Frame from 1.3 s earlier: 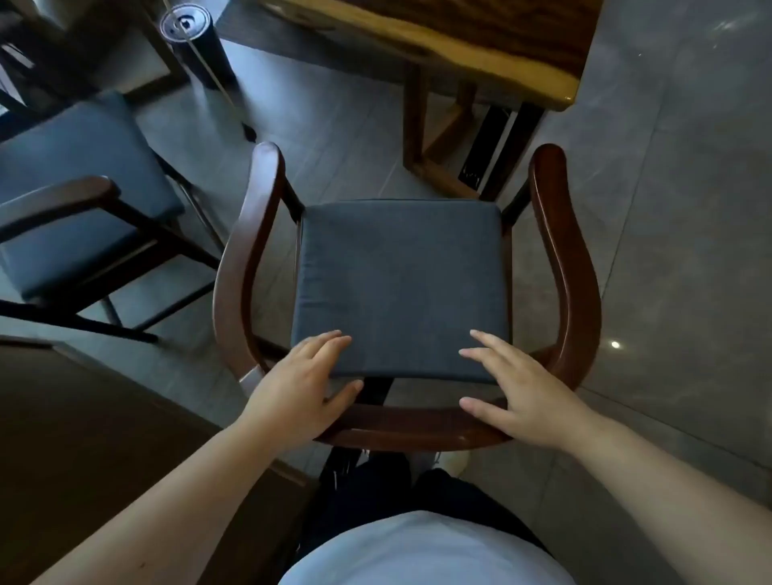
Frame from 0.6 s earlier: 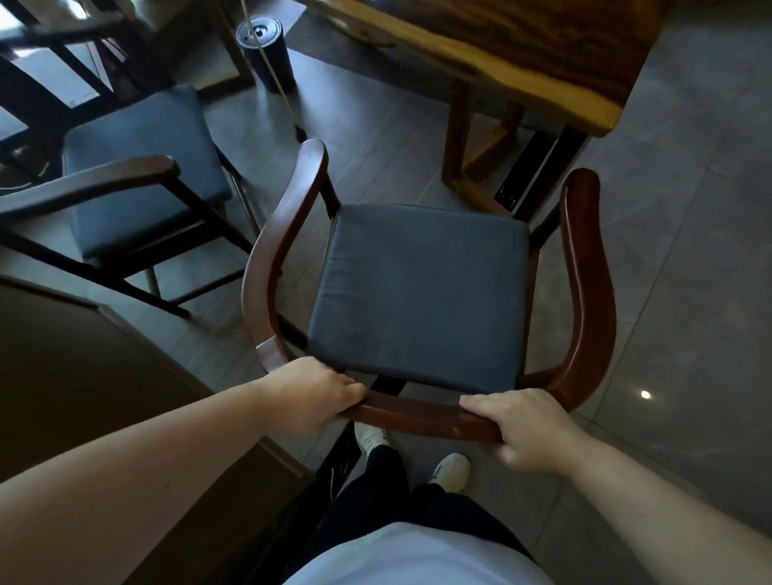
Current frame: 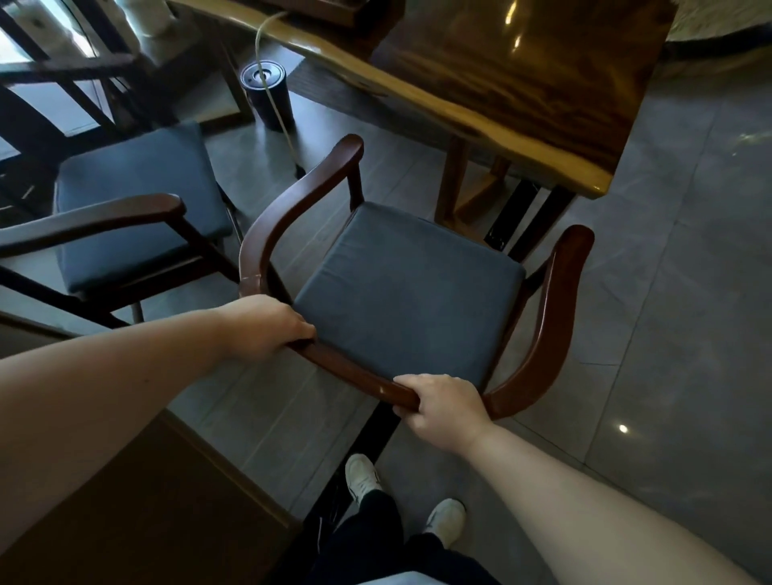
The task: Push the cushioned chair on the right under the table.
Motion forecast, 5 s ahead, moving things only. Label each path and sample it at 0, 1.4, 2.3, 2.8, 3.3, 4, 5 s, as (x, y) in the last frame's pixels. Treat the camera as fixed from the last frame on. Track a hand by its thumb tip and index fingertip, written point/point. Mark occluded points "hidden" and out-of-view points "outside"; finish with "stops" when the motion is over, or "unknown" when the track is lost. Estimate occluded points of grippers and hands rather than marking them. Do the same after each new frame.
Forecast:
wooden armchair with blue cushion: (413, 296) (419, 281) (450, 256) (412, 255) (402, 219) (401, 214) (432, 228)
left hand: (294, 344)/(318, 342) (393, 367)/(379, 358) (357, 322)/(360, 311) (319, 304)/(324, 300) (301, 231)/(304, 233) (306, 267)/(313, 215) (144, 234)/(115, 195)
right hand: (396, 405)/(393, 387) (483, 361)/(518, 361) (473, 378)/(458, 342) (417, 357)/(394, 335) (365, 287)/(357, 269) (339, 287)/(350, 247) (212, 229)/(194, 181)

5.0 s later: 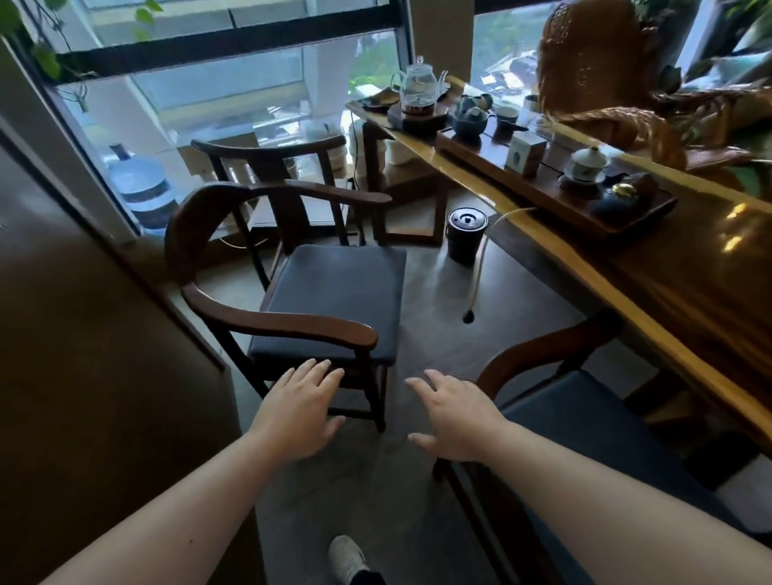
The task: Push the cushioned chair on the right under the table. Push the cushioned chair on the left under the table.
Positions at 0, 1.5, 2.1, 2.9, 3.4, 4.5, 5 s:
wooden armchair with blue cushion: (332, 299) (329, 288) (327, 291) (370, 304) (376, 303) (385, 302) (401, 305)
left hand: (347, 409)/(343, 359) (222, 314)/(242, 290) (202, 312)/(212, 305) (301, 356)/(301, 337) (290, 314)/(296, 311) (271, 295)/(274, 295) (287, 288)/(291, 286)
right hand: (406, 429)/(409, 369) (271, 332)/(284, 311) (257, 332)/(267, 318) (378, 348)/(375, 337) (392, 351)/(386, 339) (399, 332)/(414, 341) (412, 333)/(424, 343)

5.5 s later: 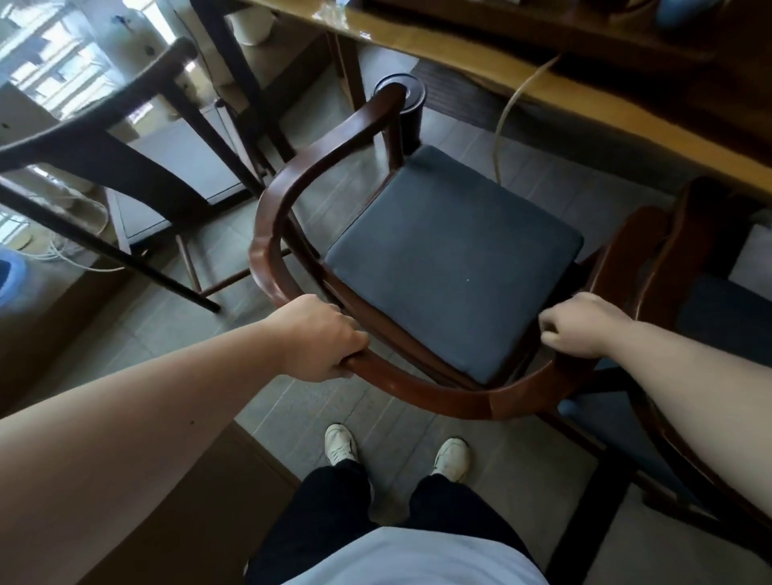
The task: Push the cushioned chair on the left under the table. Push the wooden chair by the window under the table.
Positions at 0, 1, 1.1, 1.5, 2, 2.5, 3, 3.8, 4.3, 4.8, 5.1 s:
wooden armchair with blue cushion: (456, 263) (404, 235) (402, 237) (404, 222) (409, 220) (415, 216) (432, 213) (401, 205) (488, 263) stops
left hand: (361, 373)/(359, 348) (297, 331)/(295, 308) (293, 327)/(289, 309) (297, 308)/(298, 278) (288, 293)/(294, 267) (304, 295)/(298, 270) (332, 303)/(329, 277) (326, 294)/(351, 246) (228, 144)/(232, 90) (119, 108)/(102, 65) (70, 127)/(49, 90)
right hand: (542, 331)/(551, 338) (385, 408)/(395, 373) (383, 410)/(389, 380) (394, 381)/(406, 356) (371, 360)/(389, 346) (471, 400)/(453, 380) (509, 389)/(482, 370) (397, 344)/(428, 288) (272, 171)/(299, 108) (207, 119)/(205, 63) (156, 116)/(148, 67)

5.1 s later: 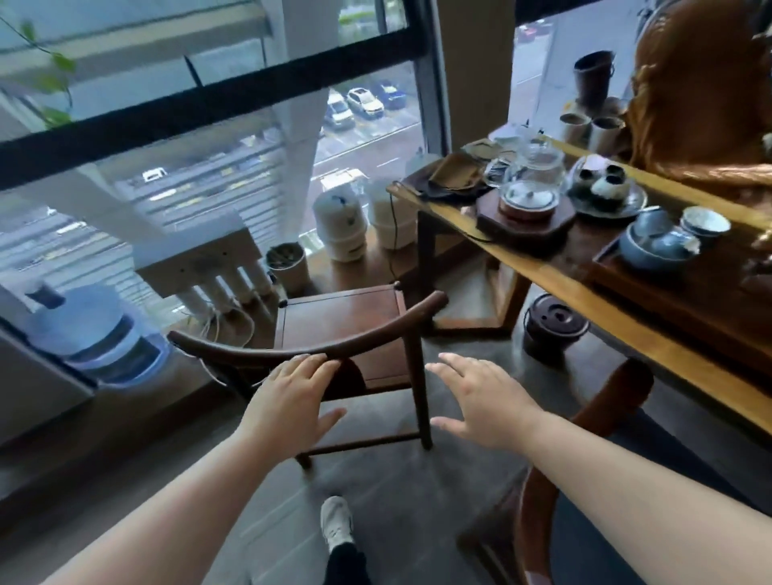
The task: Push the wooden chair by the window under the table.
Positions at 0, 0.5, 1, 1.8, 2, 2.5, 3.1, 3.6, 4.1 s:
wooden chair without cushion: (344, 338) (346, 344) (353, 353) (393, 369) (410, 372) (428, 366) (431, 378) (445, 381) (456, 378)
left hand: (346, 407)/(336, 358) (266, 371)/(274, 342) (264, 367)/(266, 359) (289, 377)/(296, 377) (307, 369)/(313, 372) (312, 324)/(317, 327) (311, 324)/(316, 331) (322, 316)/(328, 323) (335, 331)/(353, 326)
right hand: (428, 415)/(429, 356) (357, 365)/(357, 322) (355, 356)/(362, 347) (399, 399)/(406, 393) (415, 406)/(423, 402) (385, 383)/(399, 383) (370, 395)/(381, 397) (373, 398)/(384, 401) (372, 387)/(395, 387)

